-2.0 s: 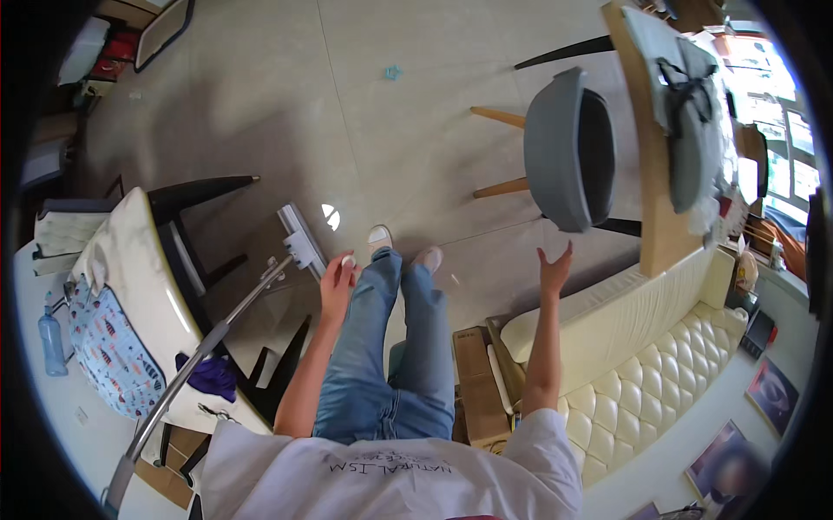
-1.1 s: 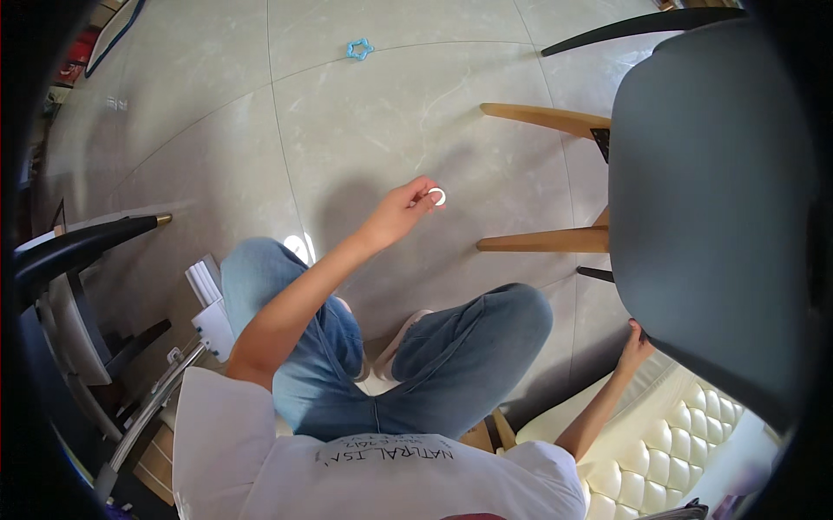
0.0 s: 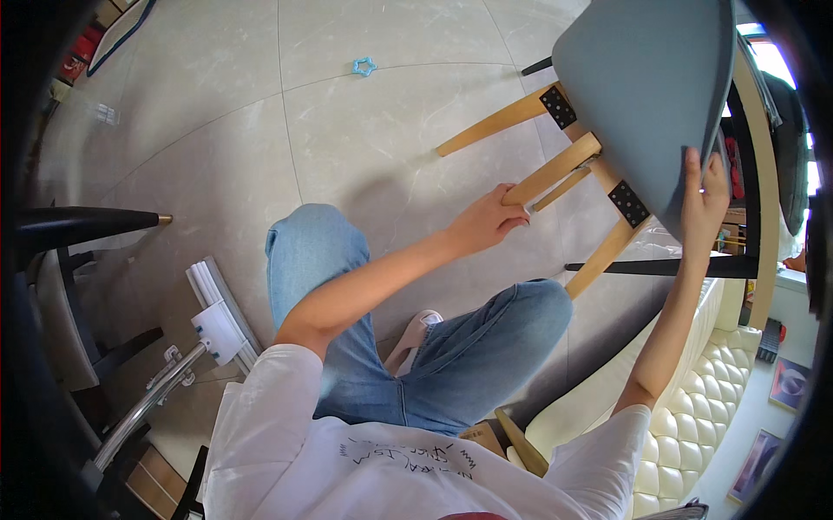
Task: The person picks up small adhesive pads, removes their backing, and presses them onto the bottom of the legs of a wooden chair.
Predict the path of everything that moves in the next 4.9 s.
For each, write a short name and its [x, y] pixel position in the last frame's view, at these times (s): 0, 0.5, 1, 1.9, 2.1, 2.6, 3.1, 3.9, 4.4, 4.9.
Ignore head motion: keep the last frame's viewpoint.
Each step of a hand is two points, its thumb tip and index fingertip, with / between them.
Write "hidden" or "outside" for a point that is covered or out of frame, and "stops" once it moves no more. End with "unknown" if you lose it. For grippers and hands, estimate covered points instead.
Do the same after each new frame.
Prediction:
gray chair with wooden legs: [609, 130] [569, 94] [515, 101] [504, 102] [505, 100] [499, 101] [490, 98] [476, 68] [470, 66] [476, 74]
small white-backed adhesive pads: hidden hidden [497, 137] [453, 114] [450, 106] [455, 108] [458, 105] [418, 67] [407, 68] [419, 75]
left hand: [524, 225]/[525, 222] [540, 156]/[539, 155] [499, 133]/[495, 133] [459, 114]/[457, 116] [457, 103]/[454, 106] [461, 106]/[455, 110] [466, 104]/[458, 103] [426, 72]/[417, 68] [413, 74]/[406, 71] [427, 80]/[419, 75]
right hand: [691, 149]/[693, 163] [628, 23]/[639, 39] [543, 8]/[561, 14] [588, 340]/[579, 330] [578, 309]/[576, 302] [546, 308]/[536, 316] [487, 278]/[492, 272] [528, 255]/[521, 255] [533, 259]/[526, 262] [534, 259]/[527, 264]

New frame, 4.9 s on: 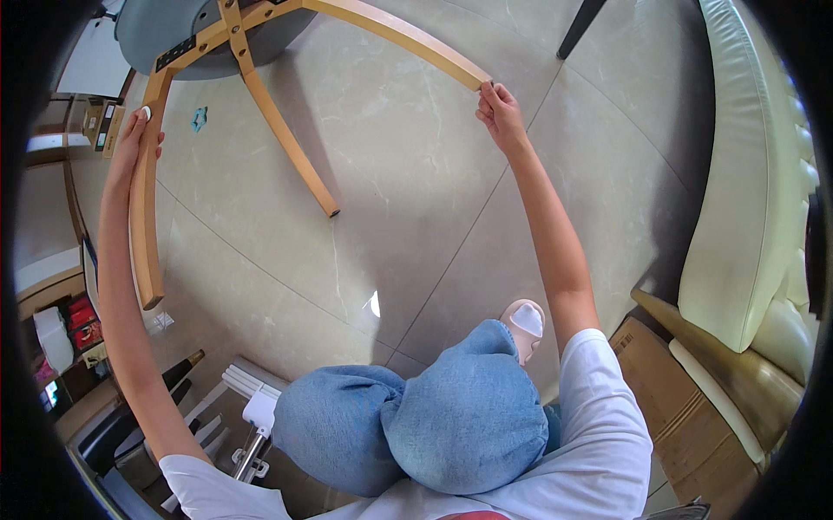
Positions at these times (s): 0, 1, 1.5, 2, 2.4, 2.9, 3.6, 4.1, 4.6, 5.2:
gray chair with wooden legs: [232, 29] [249, 19] [269, 17] [267, 8] [240, 16] [232, 23] [227, 27] [235, 24] [245, 20] [247, 16]
blue trash bin with black liner: [552, 426] [552, 426] [552, 426] [552, 426] [552, 426] [562, 475] [590, 411] [593, 417] [630, 211] [629, 201]
small white-backed adhesive pads: [146, 113] [157, 91] [187, 82] [197, 70] [184, 87] [185, 82] [193, 74] [185, 76] [181, 76] [166, 87]
worn dark round pad: [487, 84] [500, 170] [558, 320] hidden hidden hidden hidden hidden hidden hidden
left hand: [146, 109]/[155, 108] [156, 88]/[163, 90] [179, 83]/[191, 75] [193, 65]/[199, 61] [176, 83]/[187, 79] [179, 80]/[190, 79] [187, 68]/[198, 71] [178, 72]/[189, 74] [179, 70]/[187, 64] [165, 82]/[175, 79]
right hand: [486, 81]/[488, 95] [504, 177]/[500, 177] [559, 338]/[561, 324] [574, 495]/[575, 496] [571, 475]/[576, 473] [588, 464]/[593, 451] [661, 411]/[670, 402] [663, 399]/[663, 390] [690, 234]/[694, 245] [584, 237]/[609, 205]

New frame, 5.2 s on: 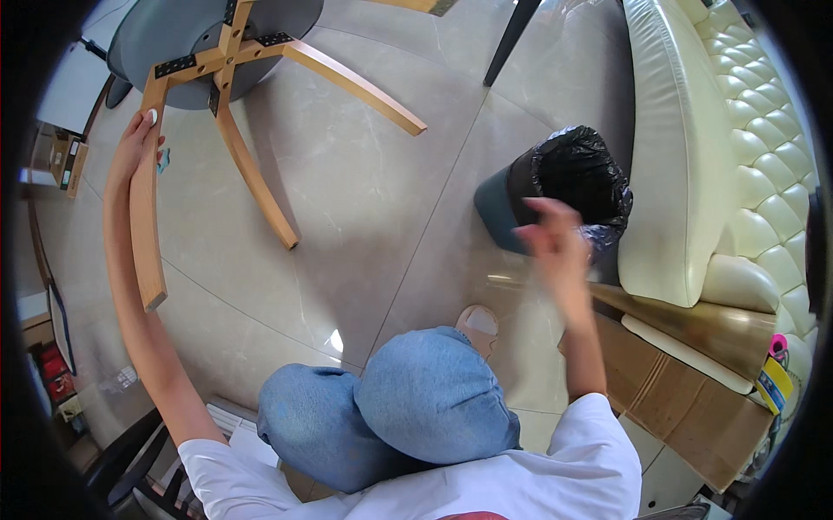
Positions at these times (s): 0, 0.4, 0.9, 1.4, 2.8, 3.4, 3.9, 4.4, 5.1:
gray chair with wooden legs: [226, 55] [235, 53] [234, 54] [236, 53] [229, 80] [223, 97] [246, 173] [241, 164] [216, 98]
small white-backed adhesive pads: [152, 116] [151, 116] [154, 113] [156, 110] [159, 106] [155, 111] hidden hidden [142, 134]
left hand: [153, 110]/[160, 109] [151, 110]/[156, 112] [156, 106]/[162, 112] [156, 105]/[162, 110] [159, 101]/[165, 101] [153, 107]/[159, 105] [151, 108]/[158, 109] [158, 104]/[164, 105] [142, 128]/[147, 128]
right hand: [521, 227]/[538, 196] [431, 130]/[435, 119] [438, 127]/[435, 126] [450, 147]/[449, 146] [433, 128]/[436, 124] [459, 155]/[456, 150] [546, 212]/[546, 199] [315, 242]/[312, 232] [306, 241]/[304, 239]

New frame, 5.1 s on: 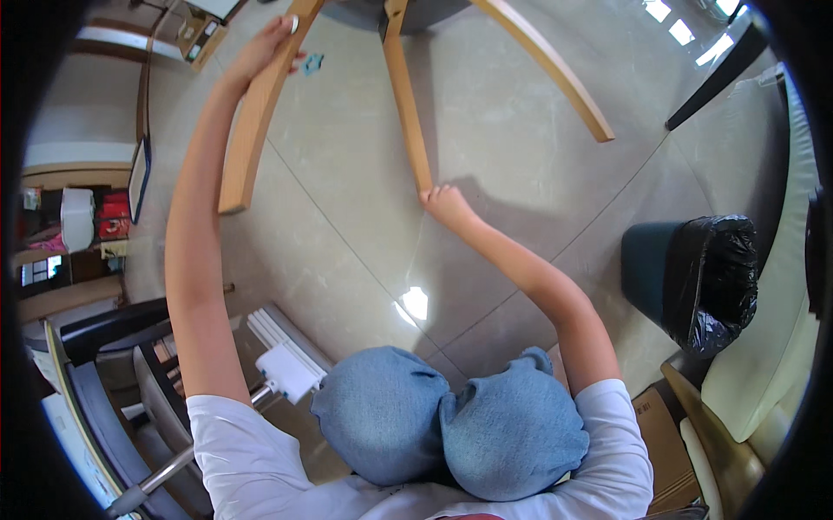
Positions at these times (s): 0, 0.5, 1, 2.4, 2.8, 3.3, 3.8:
gray chair with wooden legs: [394, 16] outside outside [424, 54] [412, 61] [408, 100] [432, 129]
small white-backed adhesive pads: [294, 23] hidden hidden hidden [344, 60] hidden hidden
left hand: [297, 16]/[302, 20] [255, 61]/[251, 61] [244, 79]/[239, 84] outside [329, 47]/[356, 50] [304, 39]/[337, 37] [351, 8]/[390, 26]
right hand: [433, 200]/[433, 197] [436, 207]/[437, 208] [441, 214]/[445, 216] [456, 215]/[458, 212] [445, 212]/[459, 208] [449, 221]/[454, 226] [457, 221]/[465, 229]

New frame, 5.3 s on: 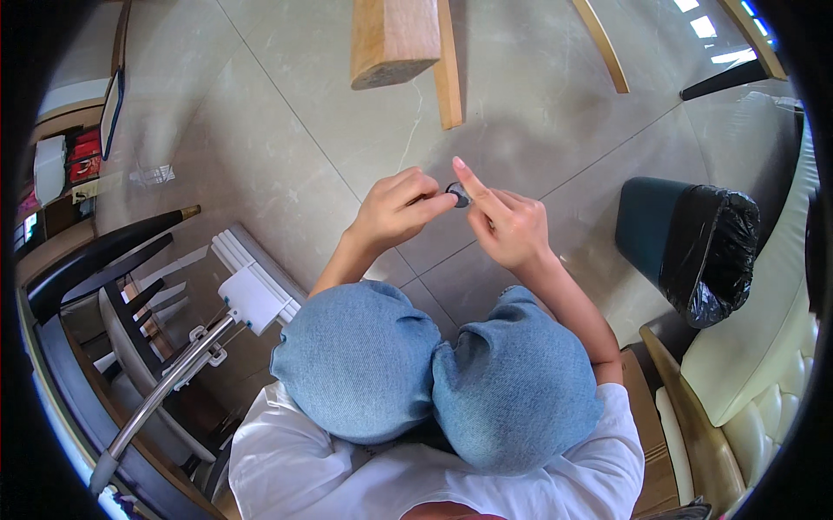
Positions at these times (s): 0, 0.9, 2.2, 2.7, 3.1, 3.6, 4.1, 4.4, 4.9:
small white-backed adhesive pads: hidden [397, 178] [410, 191] [412, 193] [414, 192] [408, 193] [413, 194] [416, 196] [421, 199]
worn dark round pad: [457, 195] [457, 181] [447, 139] [448, 130] [449, 128] [449, 133] [450, 136] [444, 175] [454, 191]
left hand: [437, 199]/[447, 199] [429, 178]/[430, 165] [434, 185]/[427, 170] [436, 188]/[429, 173] [437, 189]/[431, 172] [432, 189]/[426, 171] [436, 189]/[432, 173] [431, 175]/[439, 175] [445, 189]/[447, 195]
right hand: [474, 202]/[461, 160] [467, 187]/[469, 181] [451, 144]/[456, 144] [454, 138]/[455, 137] [452, 138]/[455, 136] [455, 137]/[457, 135] [459, 152]/[456, 141] [458, 192]/[452, 181] [476, 189]/[478, 186]

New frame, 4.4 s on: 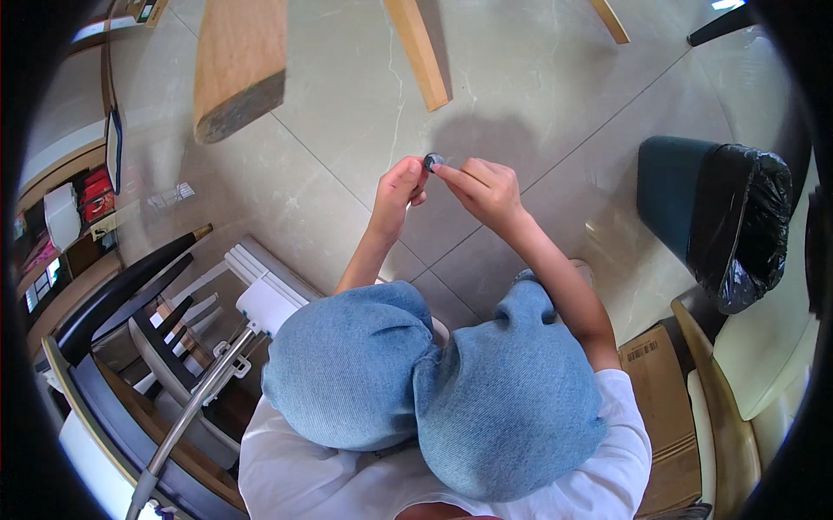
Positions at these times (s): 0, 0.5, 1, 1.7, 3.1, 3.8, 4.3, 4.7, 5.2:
small white-backed adhesive pads: [409, 187] [412, 191] [448, 206] [418, 219] [426, 217] [458, 227] [401, 221] [380, 243] [394, 237]
worn dark round pad: [433, 162] [447, 177] [743, 252] hidden hidden hidden hidden hidden hidden
left hand: [419, 165]/[429, 162] [437, 178]/[441, 183] [482, 213]/[478, 211] [443, 213]/[446, 218] [450, 211]/[453, 215] [452, 186]/[482, 202] [402, 203]/[410, 211] [380, 227]/[388, 233] [394, 219]/[403, 227]
right hand: [452, 178]/[442, 169] [469, 174]/[471, 169] [749, 268]/[748, 264] [767, 246]/[775, 226] [752, 236]/[763, 237] [460, 241]/[447, 216] [447, 111]/[443, 116] [441, 111]/[436, 113] [437, 114]/[438, 117]

